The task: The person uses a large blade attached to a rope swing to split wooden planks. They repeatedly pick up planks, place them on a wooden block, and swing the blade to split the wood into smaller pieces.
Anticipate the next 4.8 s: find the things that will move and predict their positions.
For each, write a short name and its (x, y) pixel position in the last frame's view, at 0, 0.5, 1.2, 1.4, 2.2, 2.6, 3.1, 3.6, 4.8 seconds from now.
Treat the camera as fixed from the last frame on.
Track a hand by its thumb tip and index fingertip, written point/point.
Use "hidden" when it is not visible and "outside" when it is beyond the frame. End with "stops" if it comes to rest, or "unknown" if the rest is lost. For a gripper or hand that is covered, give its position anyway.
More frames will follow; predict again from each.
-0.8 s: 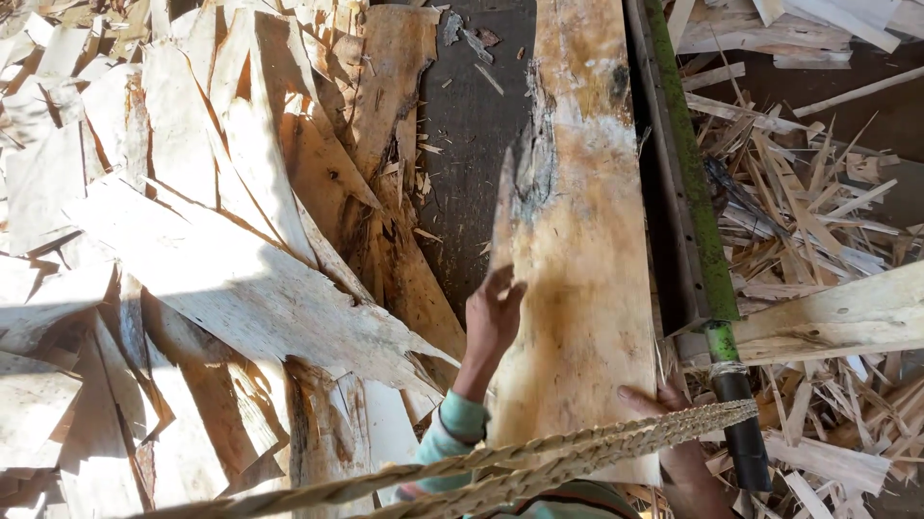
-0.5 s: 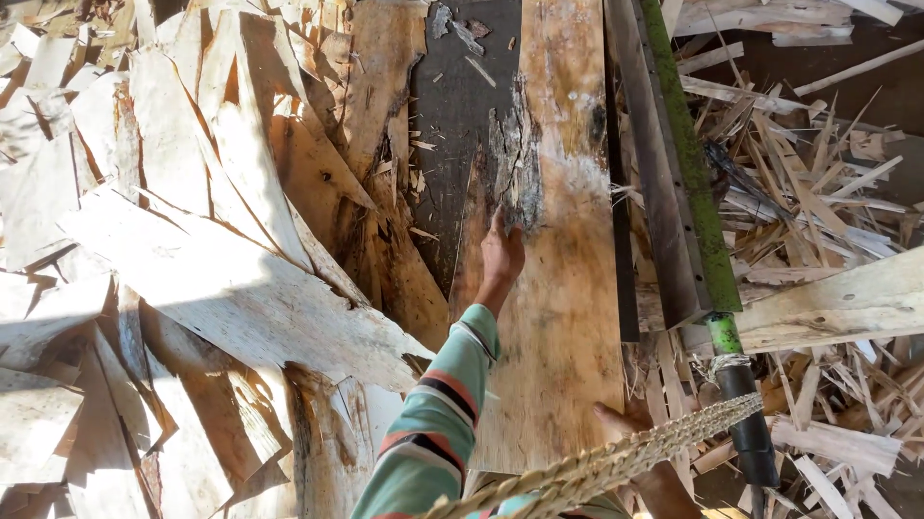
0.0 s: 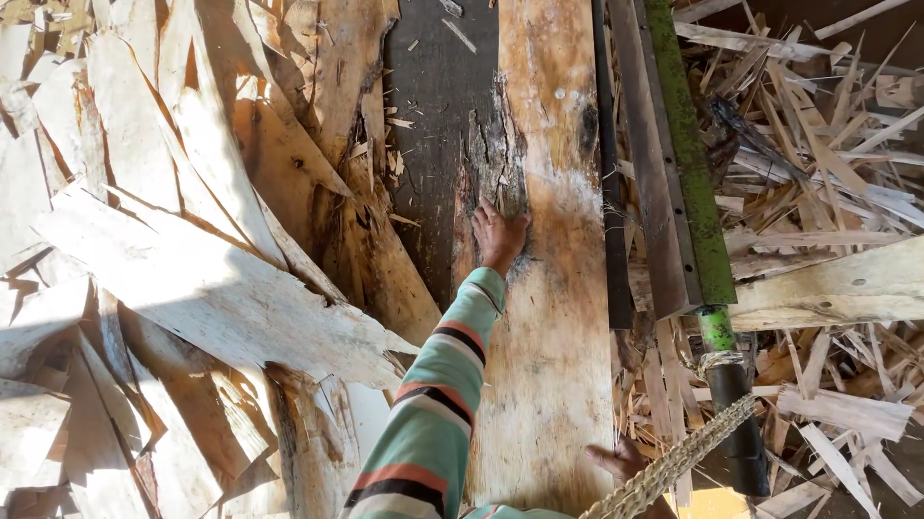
long pale wood veneer sheet: (552, 248) (546, 264) (548, 266) (551, 266) (545, 269) (545, 269) (537, 267) (539, 279) hidden
dark ragged bark piece: (495, 161) (491, 179) (487, 176) (490, 175) (477, 133) (415, 73) (445, 209) (274, 93) hidden
left hand: (527, 216)/(477, 195) (503, 208)/(495, 213) (502, 205)/(461, 213) (500, 203)/(464, 212) (473, 132)/(478, 135) (424, 66)/(423, 72) (444, 218)/(431, 208) (334, 56)/(342, 64) (496, 191)/(496, 189)
right hand: (599, 484)/(610, 467) (591, 456)/(601, 452) (589, 453)/(605, 444) (596, 457)/(600, 449) (594, 455)/(607, 439) (594, 459)/(609, 445) (587, 460)/(607, 454) (593, 478)/(600, 471) unknown

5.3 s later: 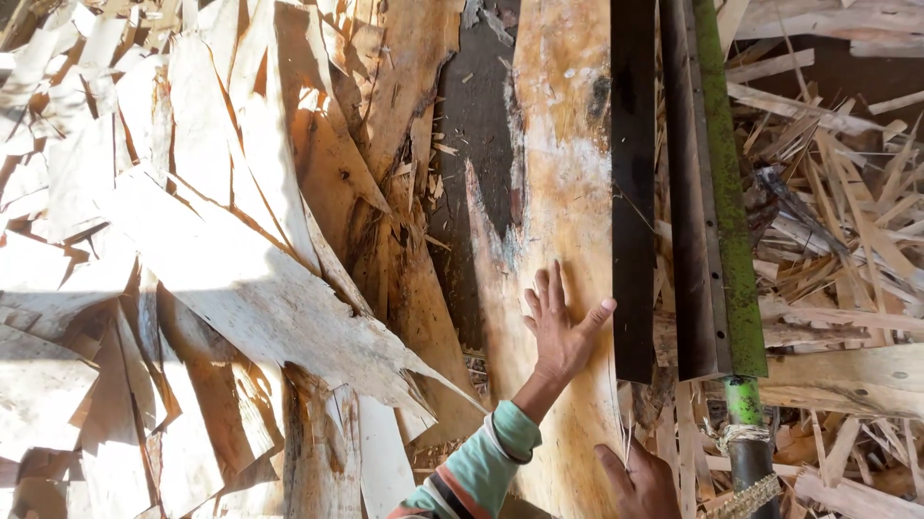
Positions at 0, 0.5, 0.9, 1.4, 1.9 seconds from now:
long pale wood veneer sheet: (557, 245) (556, 208) (521, 217) (522, 249) (510, 229)
left hand: (614, 307)/(552, 262) (570, 317)/(537, 251) (511, 310)/(514, 268) (513, 345)/(517, 299) (485, 304)/(493, 263)
right hand: (604, 448)/(610, 433) (493, 493)/(524, 442) (553, 389)/(577, 353) (560, 244)/(568, 246) (580, 484)/(583, 489)

